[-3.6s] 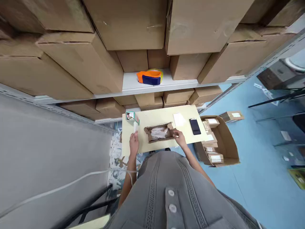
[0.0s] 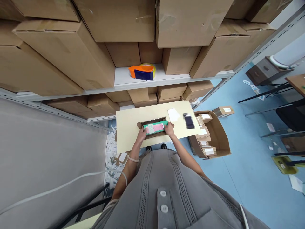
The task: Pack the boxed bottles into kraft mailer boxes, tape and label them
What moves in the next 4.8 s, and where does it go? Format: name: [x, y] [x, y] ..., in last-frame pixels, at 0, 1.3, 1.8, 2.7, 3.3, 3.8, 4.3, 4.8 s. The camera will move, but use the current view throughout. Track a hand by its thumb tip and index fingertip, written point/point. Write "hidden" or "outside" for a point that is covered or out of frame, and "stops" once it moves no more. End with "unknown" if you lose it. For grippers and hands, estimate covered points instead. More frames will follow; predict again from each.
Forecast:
right hand: [165, 125]/[165, 124] [170, 129]/[169, 125] [164, 129]/[163, 129] [166, 127]/[165, 127] [168, 127]/[169, 123] [168, 129]/[165, 121] [160, 98]/[158, 92] [142, 75]/[144, 71]

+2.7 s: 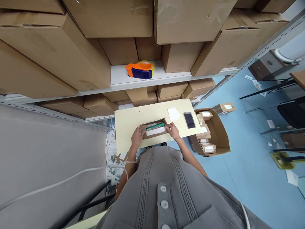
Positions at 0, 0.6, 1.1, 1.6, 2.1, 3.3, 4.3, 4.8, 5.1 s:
orange and blue tape dispenser: [140, 71] [140, 71] [140, 71] [140, 71] [139, 70] [161, 121] [154, 124] [148, 128] [148, 129]
left hand: [145, 131]/[142, 127] [143, 132]/[144, 125] [150, 133]/[148, 125] [152, 135]/[153, 125] [152, 134]/[153, 125] [154, 132]/[153, 126] [142, 126]/[141, 127] [141, 128]/[141, 130] [141, 129]/[141, 129]
right hand: [166, 127]/[165, 127] [168, 128]/[169, 123] [168, 129]/[164, 122] [160, 99]/[157, 92] [140, 73]/[142, 69] [163, 112]/[165, 121] [155, 116]/[159, 122] [147, 121]/[153, 124] [147, 121]/[153, 123]

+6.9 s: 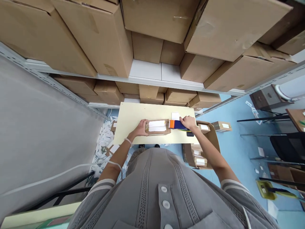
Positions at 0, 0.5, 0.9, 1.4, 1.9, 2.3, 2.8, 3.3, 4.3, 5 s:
orange and blue tape dispenser: [178, 125] [186, 124] [178, 125] [179, 124] [174, 110] [169, 97] [162, 75] [161, 71] stops
left hand: [149, 136]/[149, 121] [149, 136]/[149, 120] [149, 136]/[149, 121] [149, 137]/[149, 120] [149, 136]/[149, 120] [149, 136]/[149, 120] [149, 136]/[149, 120] [148, 135]/[148, 120] [151, 126]/[147, 123] [151, 126]/[146, 123]
right hand: [180, 117]/[184, 123] [187, 118]/[190, 121] [177, 119]/[179, 121] [174, 120]/[175, 120] unknown

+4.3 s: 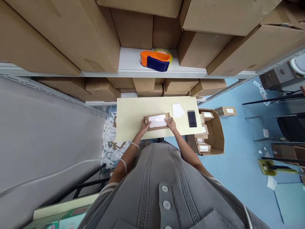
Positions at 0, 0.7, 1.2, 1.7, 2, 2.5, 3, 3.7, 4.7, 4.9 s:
left hand: [151, 122]/[147, 119] [151, 122]/[146, 119] [139, 116]/[144, 117] [146, 122]/[143, 119] [146, 122]/[143, 119] [142, 117]/[144, 118] [138, 118]/[142, 121] [147, 123]/[142, 125] stops

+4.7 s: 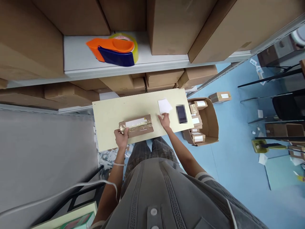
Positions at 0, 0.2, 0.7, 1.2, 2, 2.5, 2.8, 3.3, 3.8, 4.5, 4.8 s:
white shipping label: [165, 106] [165, 106] [165, 106] [165, 106] [165, 106] [165, 106] [165, 106] [168, 109] [170, 116] stops
left hand: [128, 129]/[121, 132] [127, 129]/[121, 132] [127, 129]/[120, 132] [127, 128]/[121, 132] [127, 129]/[121, 132] [127, 129]/[121, 132] [127, 129]/[121, 132] [147, 123]/[144, 120] [173, 121]/[171, 117] [171, 121]/[169, 119] [171, 121]/[169, 120]
right hand: [159, 116]/[161, 115] [159, 113]/[162, 107] [161, 113]/[160, 108] [160, 117]/[159, 109] [163, 117]/[159, 112] [164, 115]/[162, 110] [166, 114]/[163, 112] [171, 113]/[172, 115] [175, 119]/[174, 122] [171, 121]/[169, 122] [170, 121]/[170, 124]

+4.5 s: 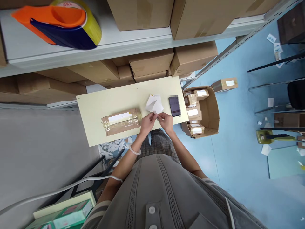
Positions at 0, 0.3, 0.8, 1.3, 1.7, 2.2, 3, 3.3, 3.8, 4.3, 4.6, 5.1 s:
white shipping label: [157, 107] [157, 108] [156, 108] [156, 117] [155, 118] [154, 126] [154, 127] [151, 127] [144, 131] [134, 130] [127, 130] [115, 132]
white folded label sheet: hidden hidden hidden [160, 110] [154, 108] [156, 110] [156, 106] [156, 106] [155, 106] [151, 104] [148, 108] [148, 108]
left hand: [157, 115]/[157, 113] [157, 115]/[157, 114] [152, 112]/[155, 117] [152, 117]/[154, 118] [148, 116]/[150, 118] [154, 122]/[154, 119] [152, 122]/[152, 120] [147, 122]/[148, 121] [138, 126]/[137, 125] [124, 128]/[123, 127] [114, 130]/[114, 128] [78, 142]/[88, 135]
right hand: [158, 115]/[156, 117] [157, 116]/[157, 119] [156, 119]/[155, 115] [156, 114]/[159, 106] [159, 112]/[159, 114] [151, 133]/[150, 134] [155, 114]/[153, 115] [160, 110]/[158, 111] [161, 106]/[158, 106] [150, 115]/[146, 114] [143, 119]/[140, 118] [92, 138]/[104, 135]

